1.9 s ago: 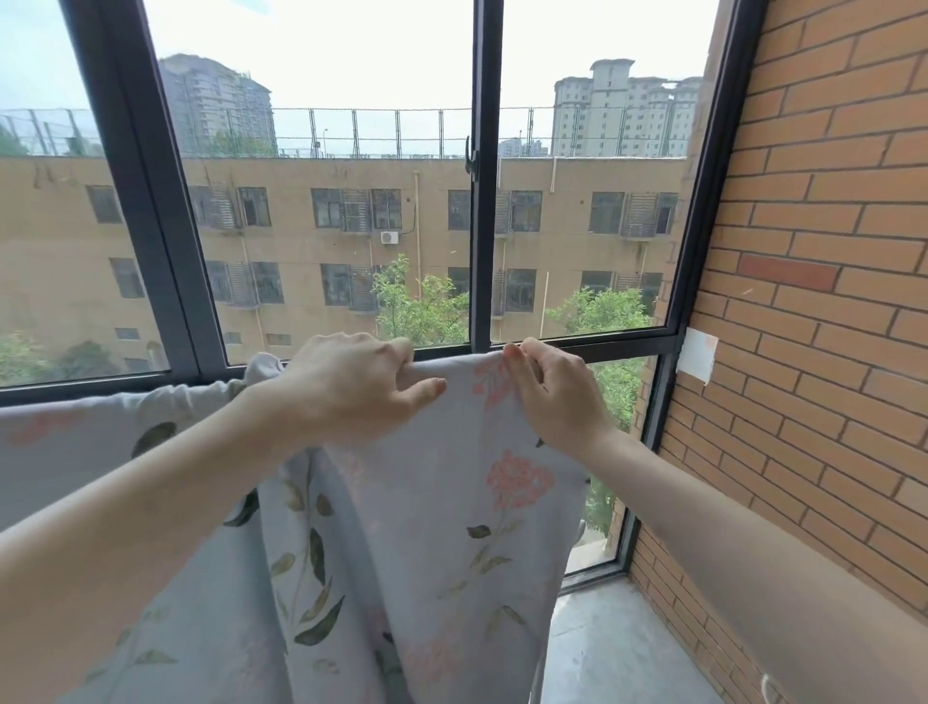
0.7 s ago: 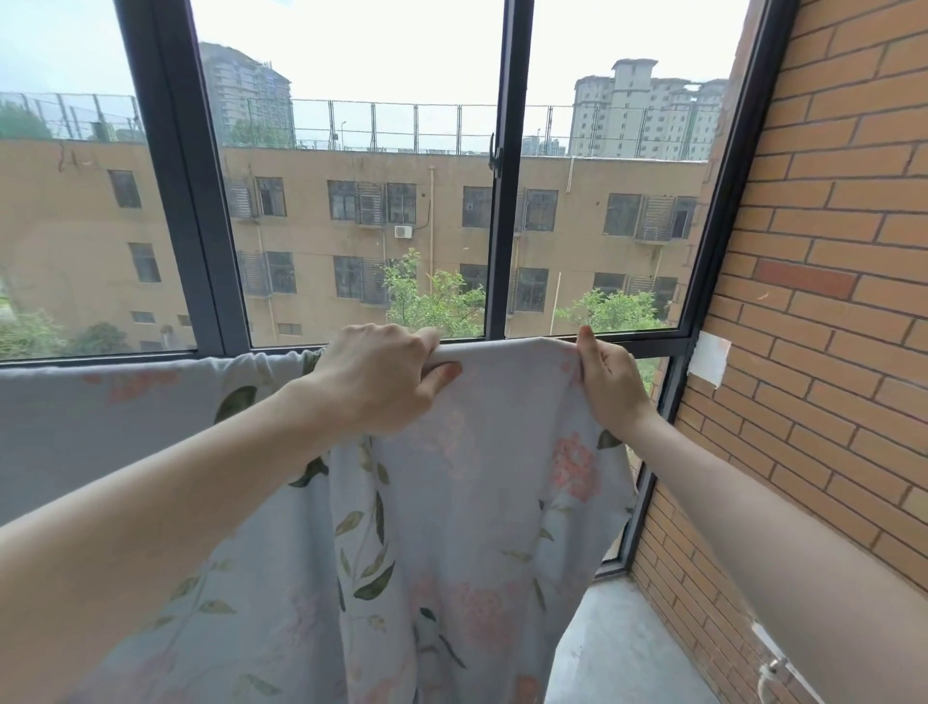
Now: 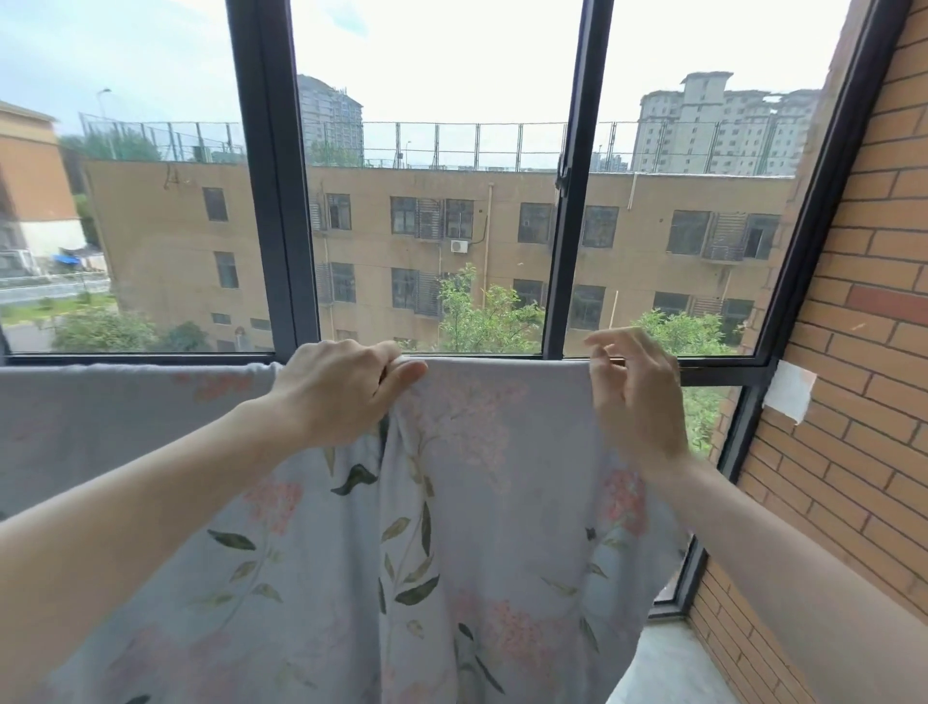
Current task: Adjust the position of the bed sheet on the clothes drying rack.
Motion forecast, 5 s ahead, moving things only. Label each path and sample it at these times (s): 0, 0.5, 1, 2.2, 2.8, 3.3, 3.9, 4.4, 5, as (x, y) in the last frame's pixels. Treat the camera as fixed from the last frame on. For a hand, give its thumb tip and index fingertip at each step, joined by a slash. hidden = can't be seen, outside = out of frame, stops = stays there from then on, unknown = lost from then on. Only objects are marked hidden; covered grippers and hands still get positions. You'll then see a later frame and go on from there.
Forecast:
pale blue floral bed sheet: (319, 537) (301, 541) (269, 549) (148, 561) (136, 578) (109, 601) (8, 589) outside outside
left hand: (419, 358)/(386, 375) (371, 350)/(322, 390) (299, 347)/(247, 382) (288, 376)/(253, 390) (76, 371)/(58, 404) (32, 358)/(23, 406) (31, 370)/(13, 402) outside outside
right hand: (600, 350)/(586, 355) (473, 351)/(475, 382) (473, 348)/(483, 391) (360, 362)/(366, 388) (359, 365)/(370, 394) (377, 361)/(377, 391) (124, 384)/(149, 388) (129, 371)/(153, 400) (60, 354)/(96, 365)

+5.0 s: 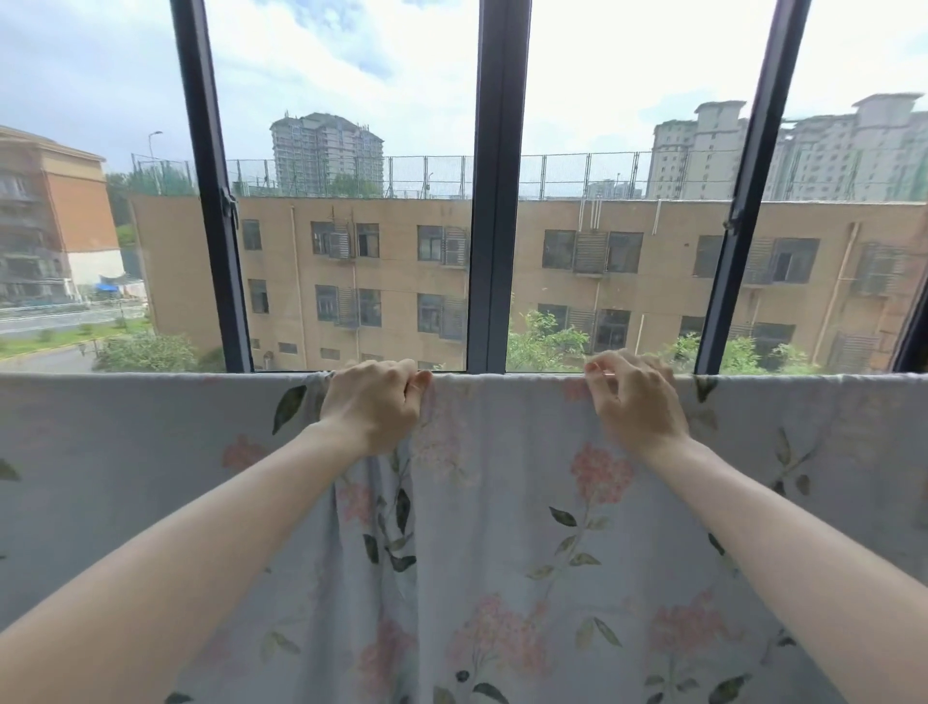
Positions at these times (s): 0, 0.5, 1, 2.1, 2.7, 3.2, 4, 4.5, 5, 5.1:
pale blue floral bed sheet: (471, 537) (448, 582) (427, 562) (442, 545) (322, 543) (253, 564) (213, 568) (198, 565) (183, 566) (173, 570)
left hand: (421, 367)/(407, 392) (374, 375)/(358, 395) (262, 369)/(248, 404) (239, 366)/(206, 411) (226, 369)/(217, 395) (83, 378)/(82, 400) (74, 374)/(62, 399) (39, 374)/(47, 394) outside outside
right hand: (594, 364)/(589, 373) (476, 387)/(487, 390) (477, 386)/(489, 395) (485, 387)/(498, 394) (318, 372)/(322, 358) (252, 384)/(276, 398) (157, 377)/(180, 368) (139, 375)/(171, 386) (95, 396)/(141, 387) (95, 396)/(141, 387)

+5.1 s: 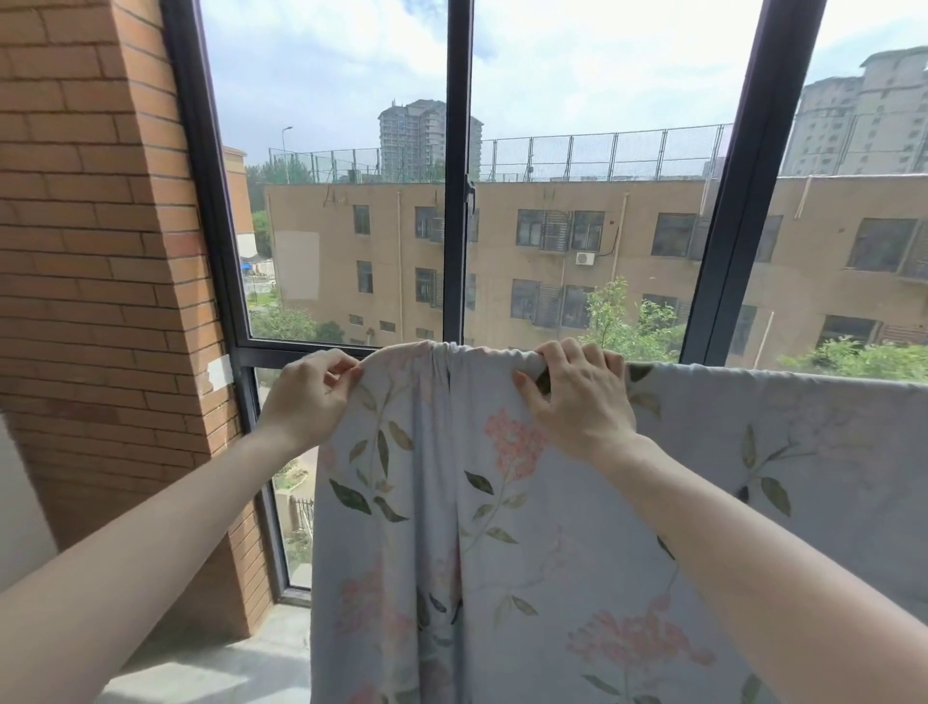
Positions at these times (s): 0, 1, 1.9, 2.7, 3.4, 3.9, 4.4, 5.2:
pale blue floral bed sheet: (609, 544) (586, 556) (606, 577) (599, 574) (611, 576) (676, 581) (716, 557) (898, 563)
left hand: (360, 367)/(362, 374) (354, 358)/(361, 362) (318, 431)/(324, 415) (340, 424)/(352, 424) (448, 366)/(430, 365) (454, 371)/(430, 366) (560, 398)/(570, 345) (719, 409)/(692, 372)
right hand: (520, 370)/(538, 365) (522, 371)/(544, 369) (521, 373)/(544, 368) (519, 374)/(544, 371) (535, 382)/(552, 368) (694, 367)/(702, 371) (647, 389)/(657, 352) outside

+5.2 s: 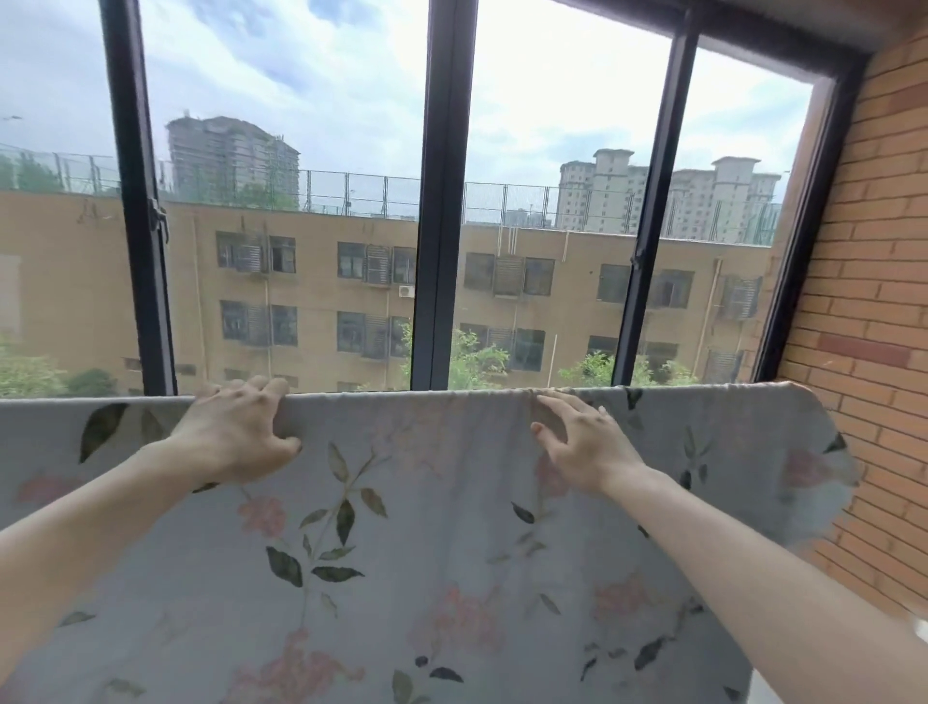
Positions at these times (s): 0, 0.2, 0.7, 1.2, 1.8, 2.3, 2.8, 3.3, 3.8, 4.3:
pale blue floral bed sheet: (435, 544) (486, 551) (573, 527) (617, 509) (677, 505) (680, 512) (679, 527) (672, 529) (620, 537) (561, 577)
left hand: (301, 435)/(290, 402) (436, 438)/(425, 382) (618, 430)/(610, 391) (692, 422)/(672, 391) (723, 414)/(698, 393) (683, 411)/(665, 401) (697, 409)/(675, 402) (683, 418)/(668, 403) (588, 426)/(565, 404) (530, 490)/(522, 407)
right hand: (536, 420)/(539, 389) (603, 440)/(604, 409) (721, 452)/(727, 422) (780, 413)/(785, 388) (815, 393)/(798, 398) (810, 391)/(787, 405) (788, 373)/(790, 401) (727, 387)/(721, 401) (720, 386)/(709, 397) (599, 461)/(588, 430)

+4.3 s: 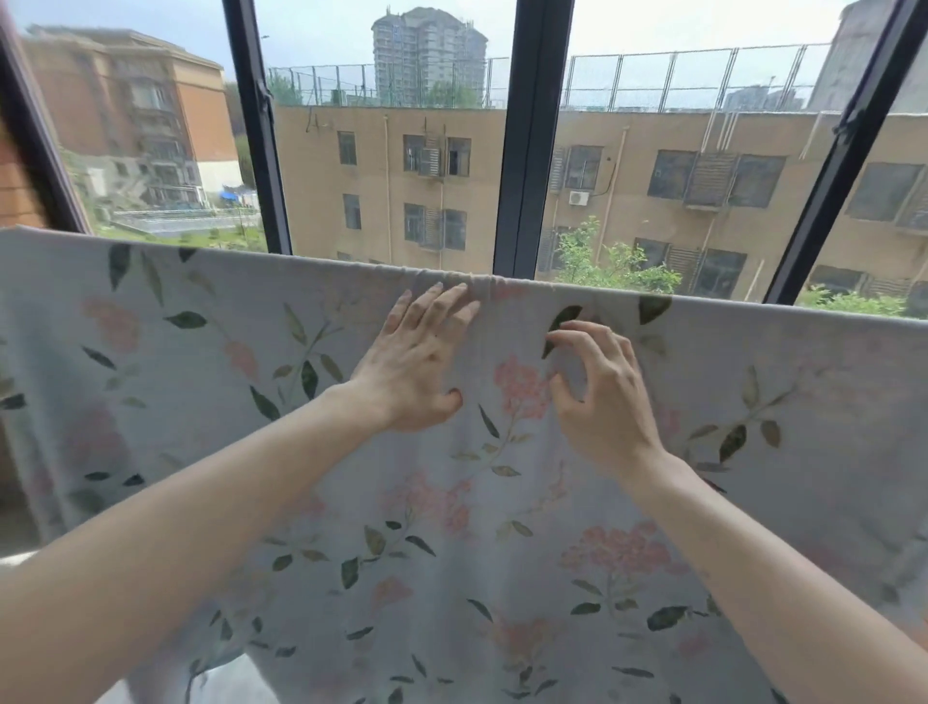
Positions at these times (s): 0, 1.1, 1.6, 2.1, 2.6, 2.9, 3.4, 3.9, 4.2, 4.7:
pale blue floral bed sheet: (464, 486) (405, 443) (405, 443) (405, 443) (222, 444) (234, 443) (222, 444) (233, 457) (224, 483) (197, 487)
left hand: (460, 391)/(471, 298) outside outside outside outside outside outside outside outside outside
right hand: (555, 378)/(550, 338) (127, 502)/(120, 479) outside outside outside outside/(26, 229) (10, 222)/(32, 248) outside/(28, 227) outside outside

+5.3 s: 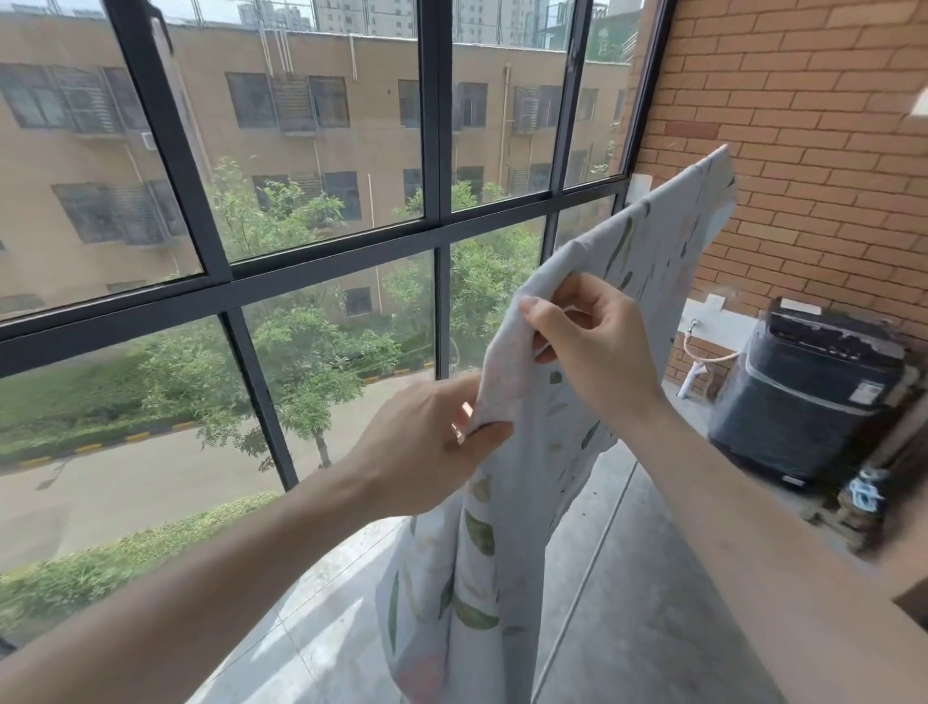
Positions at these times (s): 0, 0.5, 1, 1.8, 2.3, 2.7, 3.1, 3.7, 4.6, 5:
pale blue floral bed sheet: (566, 428) (548, 456) (601, 424) (601, 424) (601, 424) (613, 433) (669, 438) (697, 426) (739, 399) (739, 399)
left hand: (505, 418)/(488, 422) (454, 433)/(443, 428) (199, 471)/(212, 458) (311, 394)/(319, 389) (382, 397)/(393, 396) (403, 402)/(412, 404) (440, 391)/(447, 392) (480, 360)/(486, 361) (537, 303)/(544, 300) (581, 278)/(590, 275)
right hand: (528, 299)/(534, 312) (485, 333)/(512, 327) (286, 473)/(314, 441) (365, 449)/(396, 436) (409, 498)/(442, 504) (427, 516)/(444, 551) (464, 565)/(462, 577) (476, 454)/(474, 459) (555, 331)/(561, 336) (592, 301)/(600, 304)

